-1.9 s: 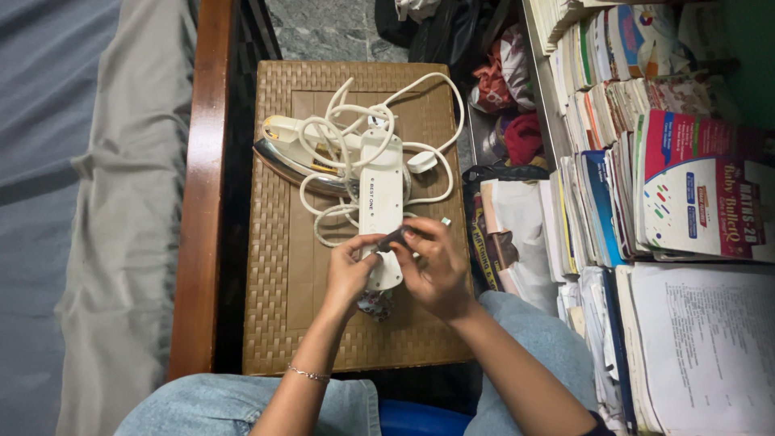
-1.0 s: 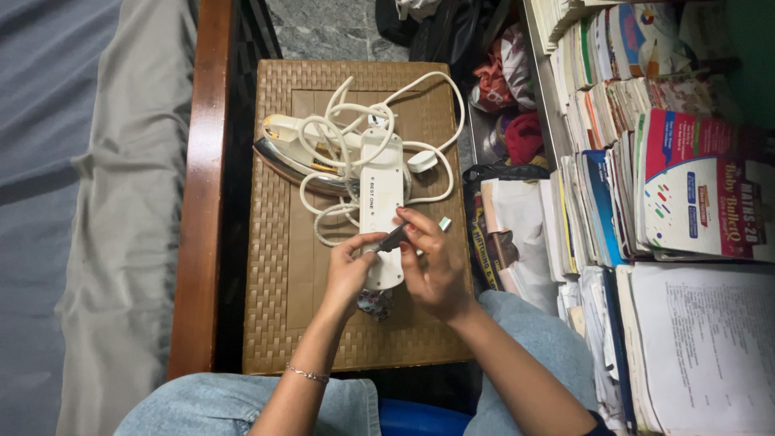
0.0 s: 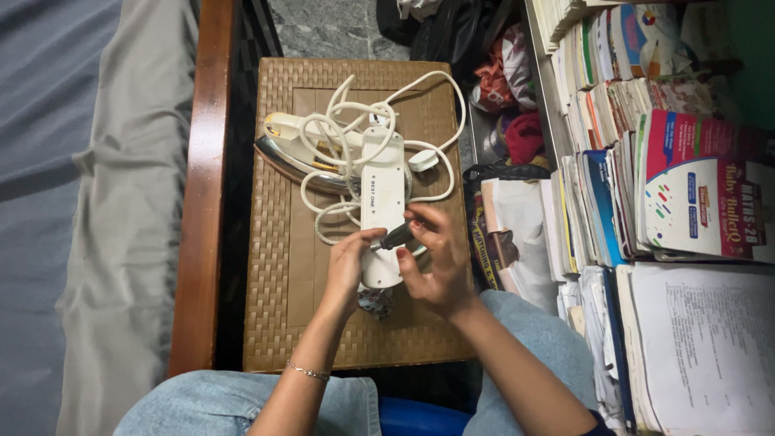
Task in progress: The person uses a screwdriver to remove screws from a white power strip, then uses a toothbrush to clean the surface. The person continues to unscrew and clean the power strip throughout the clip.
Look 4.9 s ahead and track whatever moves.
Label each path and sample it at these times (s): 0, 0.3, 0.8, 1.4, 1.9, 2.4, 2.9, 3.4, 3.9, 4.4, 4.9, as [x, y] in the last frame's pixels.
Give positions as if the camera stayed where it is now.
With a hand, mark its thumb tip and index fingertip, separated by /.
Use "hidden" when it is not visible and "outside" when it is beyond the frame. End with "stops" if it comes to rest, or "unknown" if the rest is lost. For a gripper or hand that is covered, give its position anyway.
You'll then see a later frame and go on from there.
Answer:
black-handled screwdriver: [397, 236] [396, 244] [393, 244] [426, 245] [405, 259] [395, 257] [399, 253] [399, 249] [396, 251] [393, 250] [387, 250]
left hand: [364, 244]/[383, 234] [364, 245]/[383, 233] [365, 244]/[382, 233] [360, 236]/[370, 214] stops
right hand: [400, 248]/[416, 234] [387, 249]/[412, 238] [381, 253]/[409, 232] [451, 211]/[449, 215] [418, 249]/[432, 235] [393, 264]/[402, 238] [390, 251]/[407, 225] [402, 255]/[402, 217] [405, 253]/[410, 213] [398, 260]/[407, 221] [388, 268]/[402, 225]

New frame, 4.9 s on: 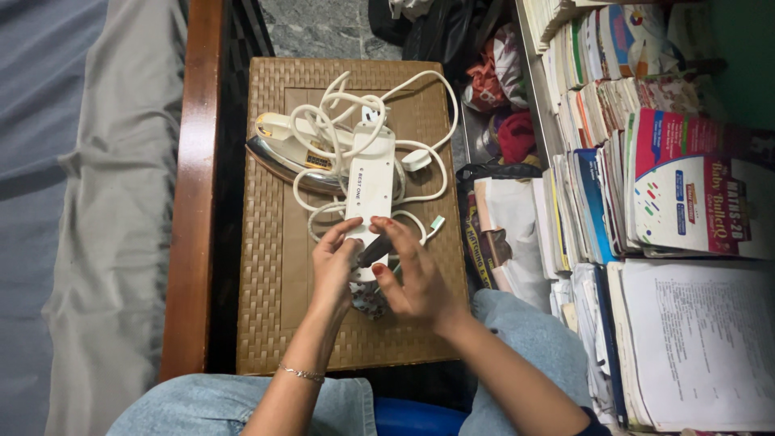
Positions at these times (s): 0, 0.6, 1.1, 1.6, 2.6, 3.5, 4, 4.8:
black-handled screwdriver: [373, 252] [373, 257] [376, 268] [393, 240] [400, 242] [391, 246] [389, 252] [394, 248]
right hand: [375, 270]/[388, 227] [370, 273]/[385, 240] [358, 278]/[384, 253] [393, 238]/[425, 197] [404, 239]/[423, 206] [385, 249]/[411, 212] [383, 254]/[405, 216] [395, 243]/[406, 215]

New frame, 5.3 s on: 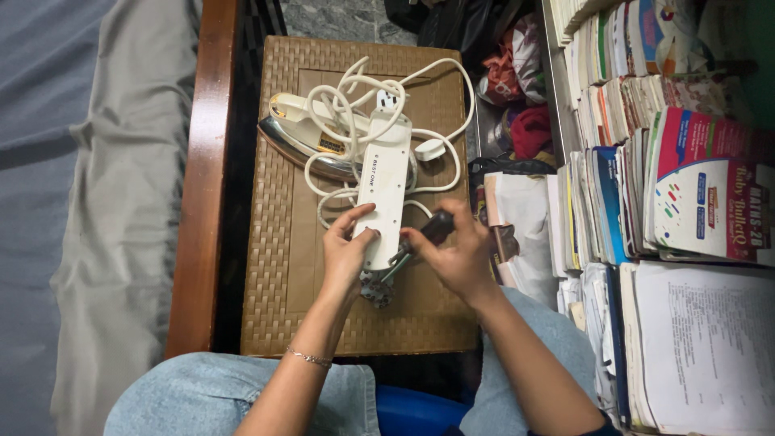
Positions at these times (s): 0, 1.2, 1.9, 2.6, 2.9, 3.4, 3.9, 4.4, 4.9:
black-handled screwdriver: [423, 237] [473, 217] [425, 280] [408, 291] [421, 285] stops
small patterned cloth: [375, 288] [375, 288] [375, 288] [375, 288] [371, 293] [363, 301] [423, 254] [388, 236] [384, 241]
right hand: [409, 234]/[436, 206] [421, 233]/[429, 214] [431, 272]/[437, 257] [432, 261]/[430, 260] [385, 291]/[388, 277] [360, 297]/[357, 276] [430, 240]/[421, 241] [381, 251]/[387, 237] [385, 244]/[389, 238]

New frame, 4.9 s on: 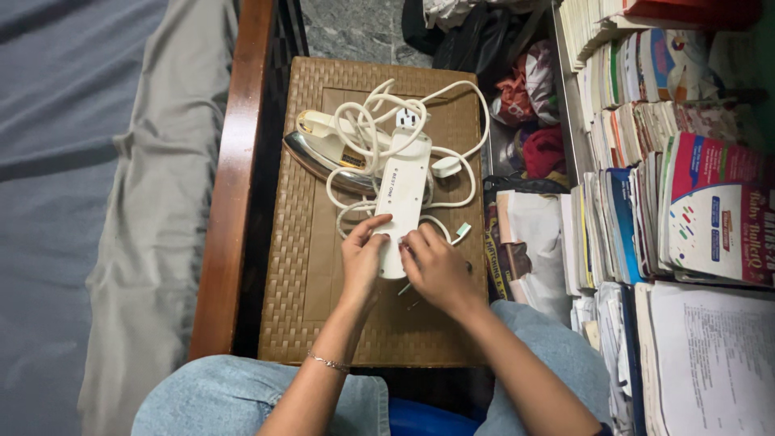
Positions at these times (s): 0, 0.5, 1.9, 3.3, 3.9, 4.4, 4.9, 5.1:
small patterned cloth: [404, 245] hidden [393, 254] [384, 247] [386, 263] [385, 265] [385, 271] [392, 276]
left hand: [384, 237]/[389, 218] [385, 236]/[390, 218] [372, 229]/[392, 220] [366, 226]/[397, 221] [359, 225]/[397, 221] stops
right hand: [404, 248]/[408, 242] [406, 247]/[410, 243] [398, 273]/[395, 261] [393, 281]/[383, 258] [393, 280]/[386, 260] [393, 285]/[384, 265] [392, 282]/[382, 258] [392, 285]/[385, 265]

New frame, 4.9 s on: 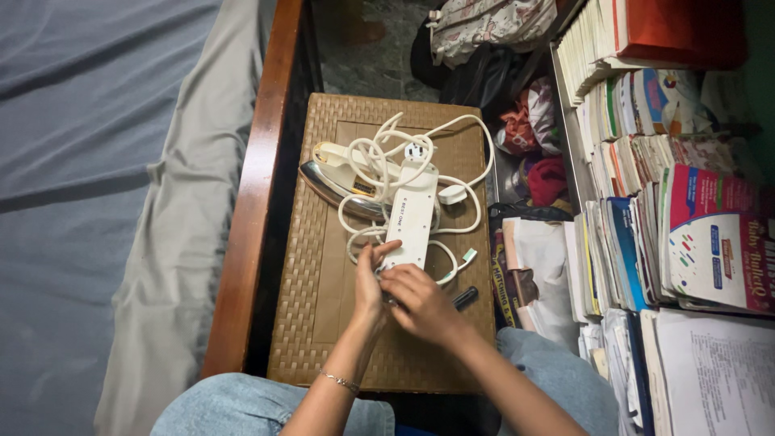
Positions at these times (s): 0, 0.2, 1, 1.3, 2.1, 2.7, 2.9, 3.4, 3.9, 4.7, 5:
small patterned cloth: [387, 294] [394, 300] [393, 267] [391, 301] [397, 268] [395, 277] [386, 285] [385, 286] [387, 287] [395, 269] [397, 271]
left hand: [364, 248]/[398, 245] [362, 248]/[398, 245] [365, 247]/[396, 242] [360, 248]/[395, 244] [359, 246]/[394, 243] [362, 247]/[393, 244] [363, 247]/[393, 245] [368, 249]/[393, 246] [377, 253]/[379, 234] [378, 254]/[380, 239] [377, 254]/[380, 241]
right hand: [394, 306]/[384, 282] [394, 309]/[388, 288] [402, 294]/[391, 272] [392, 308]/[384, 292] [404, 289]/[396, 272] [400, 291]/[393, 269] [396, 299]/[388, 275] [394, 300]/[386, 274] [394, 296]/[385, 270] [398, 285]/[390, 260] [400, 286]/[392, 263]

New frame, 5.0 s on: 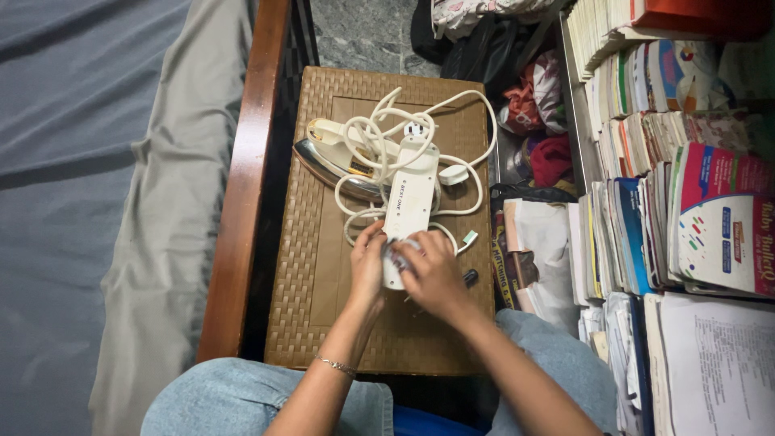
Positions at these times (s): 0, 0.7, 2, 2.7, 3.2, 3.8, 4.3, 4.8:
small patterned cloth: [402, 253] [397, 261] [409, 248] [405, 257] [401, 255] [398, 263] [400, 269] [399, 273]
left hand: [382, 236]/[385, 222] [383, 236]/[384, 223] [379, 239]/[385, 227] [375, 235]/[389, 228] [375, 235]/[389, 229] [376, 235]/[390, 231] [388, 239]/[399, 236] [388, 239]/[398, 238]

